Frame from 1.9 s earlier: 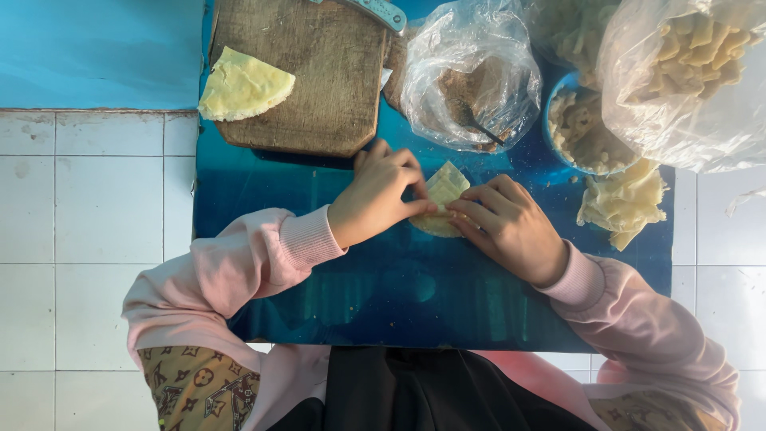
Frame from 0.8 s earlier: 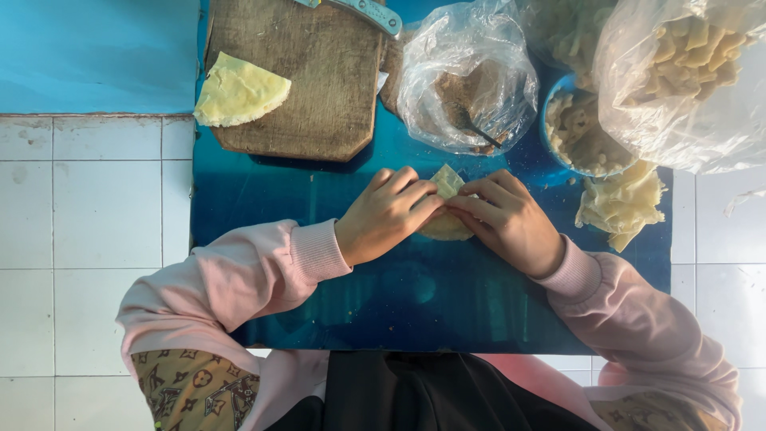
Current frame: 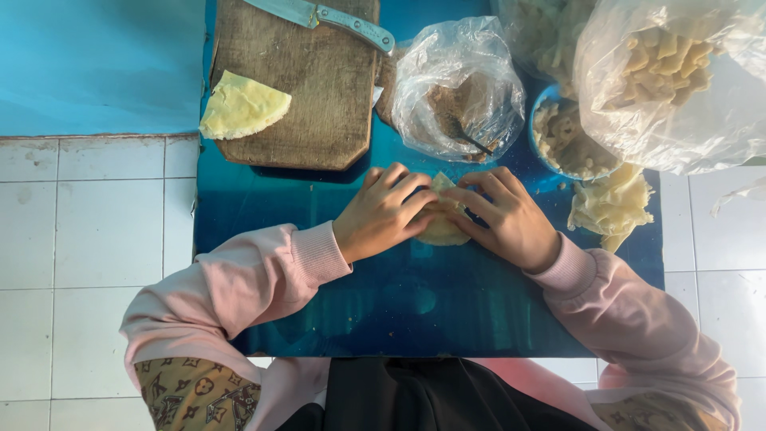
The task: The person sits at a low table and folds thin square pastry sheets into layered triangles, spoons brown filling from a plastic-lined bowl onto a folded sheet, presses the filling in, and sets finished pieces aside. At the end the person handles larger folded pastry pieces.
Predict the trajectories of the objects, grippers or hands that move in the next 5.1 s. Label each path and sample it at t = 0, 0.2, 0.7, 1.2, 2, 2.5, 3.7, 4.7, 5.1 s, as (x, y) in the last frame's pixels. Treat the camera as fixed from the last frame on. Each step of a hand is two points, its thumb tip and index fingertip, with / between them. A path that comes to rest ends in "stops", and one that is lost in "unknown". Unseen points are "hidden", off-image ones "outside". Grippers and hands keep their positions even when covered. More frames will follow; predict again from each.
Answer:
small rolled pastry wrapper: (440, 196) (442, 198) (441, 191) (571, 187) hidden hidden hidden hidden hidden
small dark metal spoon: (469, 139) (469, 139) (469, 139) (469, 139) (469, 139) (469, 139) hidden (470, 122) (471, 210)
left hand: (431, 220)/(434, 198) (430, 232)/(434, 191) (410, 241)/(408, 224) (420, 241)/(433, 231) (427, 258)/(446, 248) (433, 259)/(438, 250) (400, 257)/(399, 254) (399, 267)/(399, 261) (413, 258)/(409, 250)
right hand: (454, 219)/(445, 193) (456, 219)/(448, 200) (461, 200)/(459, 184) (602, 205)/(613, 182) outside outside (491, 138)/(480, 96) (480, 147)/(478, 129) (501, 239)/(491, 223)

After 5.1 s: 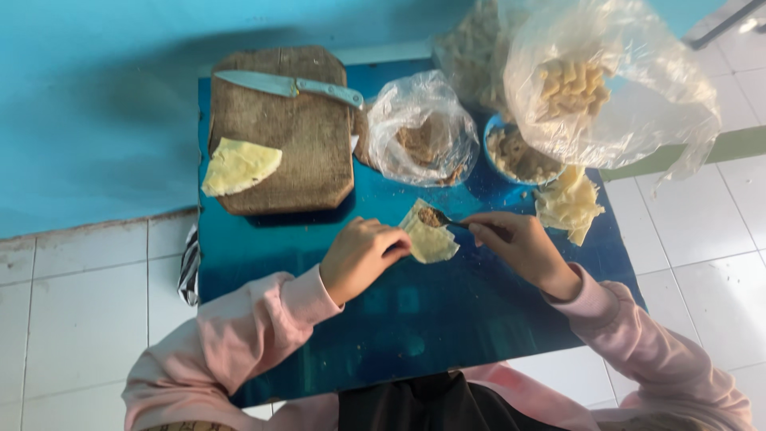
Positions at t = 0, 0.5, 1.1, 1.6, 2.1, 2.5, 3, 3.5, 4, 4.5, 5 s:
small dark metal spoon: (450, 221) (443, 237) (445, 239) (449, 231) (440, 192) (433, 161) stops
left hand: (408, 255)/(404, 248) (412, 244)/(407, 240) (410, 247)/(409, 240) (409, 245)/(409, 241) (407, 245)/(409, 238) (407, 241)/(409, 234) (416, 234)/(415, 225) (414, 241)/(418, 230) (407, 242)/(413, 234) (404, 233)/(411, 224) (395, 228)/(399, 224)
right hand: (477, 229)/(467, 219) (474, 250)/(461, 232) (483, 257)/(466, 234) (471, 244)/(463, 231) (477, 189)/(471, 176) (442, 177)/(438, 150) (459, 240)/(456, 226) (453, 238)/(451, 228) (437, 237)/(433, 224) (445, 245)/(425, 231) (444, 249)/(424, 229)

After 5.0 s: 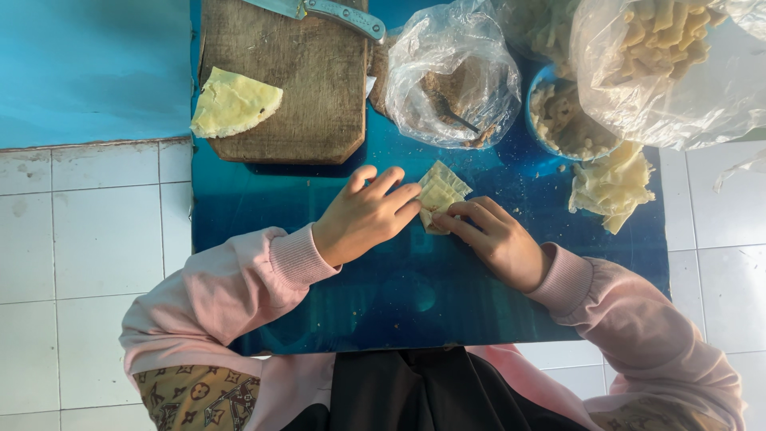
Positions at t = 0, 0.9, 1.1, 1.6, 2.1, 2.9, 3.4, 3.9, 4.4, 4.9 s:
left hand: (403, 207)/(409, 203) (407, 220)/(410, 216) (410, 221)/(421, 211) (415, 225)/(434, 212) (419, 226)/(430, 217) (439, 240)/(432, 225) (444, 225)/(433, 220) (444, 222)/(442, 212) (430, 228)/(442, 216) (420, 224)/(439, 221)
right hand: (460, 239)/(438, 214) (461, 239)/(441, 216) (471, 237)/(450, 217) (472, 241)/(449, 216) (477, 240)/(453, 217) (460, 230)/(460, 218) (464, 223)/(464, 210) (465, 230)/(459, 216) (454, 236)/(458, 219) (442, 231)/(453, 218)

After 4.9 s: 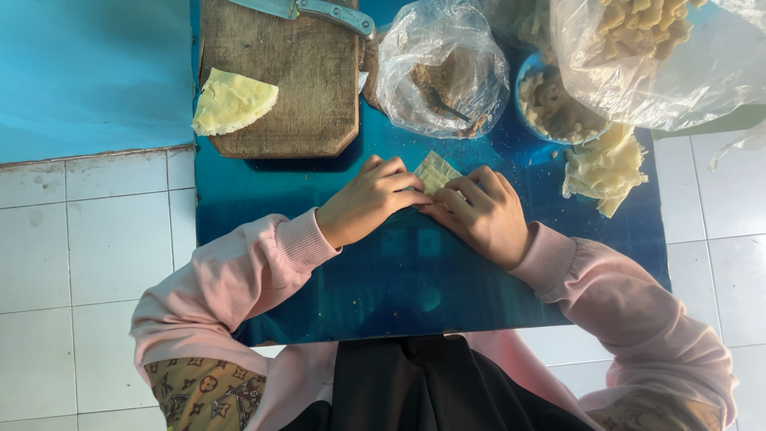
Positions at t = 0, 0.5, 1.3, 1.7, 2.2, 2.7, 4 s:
left hand: (409, 206)/(427, 202) (421, 216)/(422, 206) (423, 212)/(419, 202) (424, 211)/(422, 199) (419, 213)/(417, 190) (424, 206)/(416, 199) (424, 209)/(421, 198)
right hand: (430, 211)/(439, 197) (448, 216)/(444, 203) (446, 199)/(451, 194) (441, 213)/(437, 202) (436, 209)/(433, 196) (442, 203)/(438, 194) (447, 214)/(439, 193)

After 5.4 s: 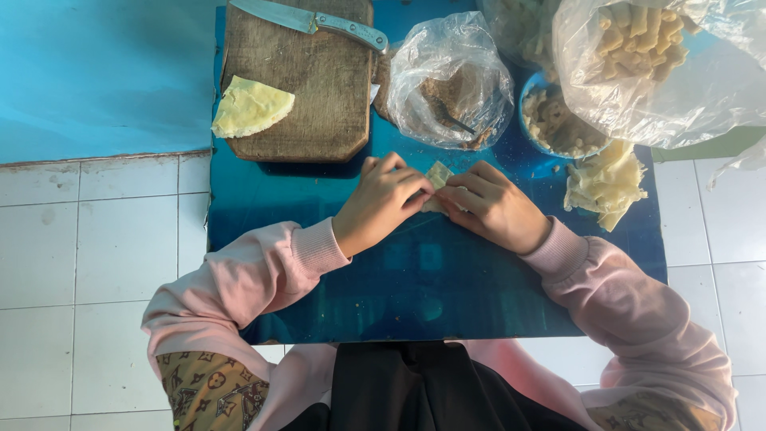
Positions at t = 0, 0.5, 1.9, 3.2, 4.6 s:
thin yellow pastry wrapper: (437, 189) (438, 190) (441, 187) (442, 181) (430, 167)
left hand: (428, 202)/(427, 194) (424, 205)/(425, 197) (430, 198)/(430, 187) (428, 190)/(433, 170) (414, 204)/(410, 201)
right hand: (447, 210)/(438, 194) (447, 206)/(442, 193) (450, 204)/(441, 185) (453, 194)/(442, 176) (446, 176)/(438, 159)

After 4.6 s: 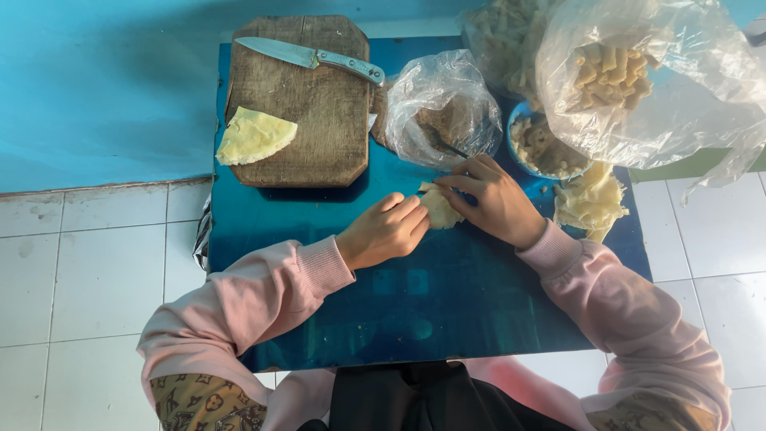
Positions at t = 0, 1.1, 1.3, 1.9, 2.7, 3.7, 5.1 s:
thin yellow pastry wrapper: (432, 188) (455, 182) hidden hidden hidden hidden hidden
left hand: (418, 223)/(415, 221) (418, 236)/(427, 222) (419, 229)/(426, 220) (413, 227)/(415, 221) (415, 226)/(407, 230) (411, 230)/(405, 231) (402, 227)/(400, 220)
right hand: (447, 196)/(440, 181) (473, 190)/(475, 178) (603, 144)/(617, 138) (509, 229)/(501, 219) (473, 239)/(465, 222) (556, 193)/(566, 174) (436, 224)/(421, 187)

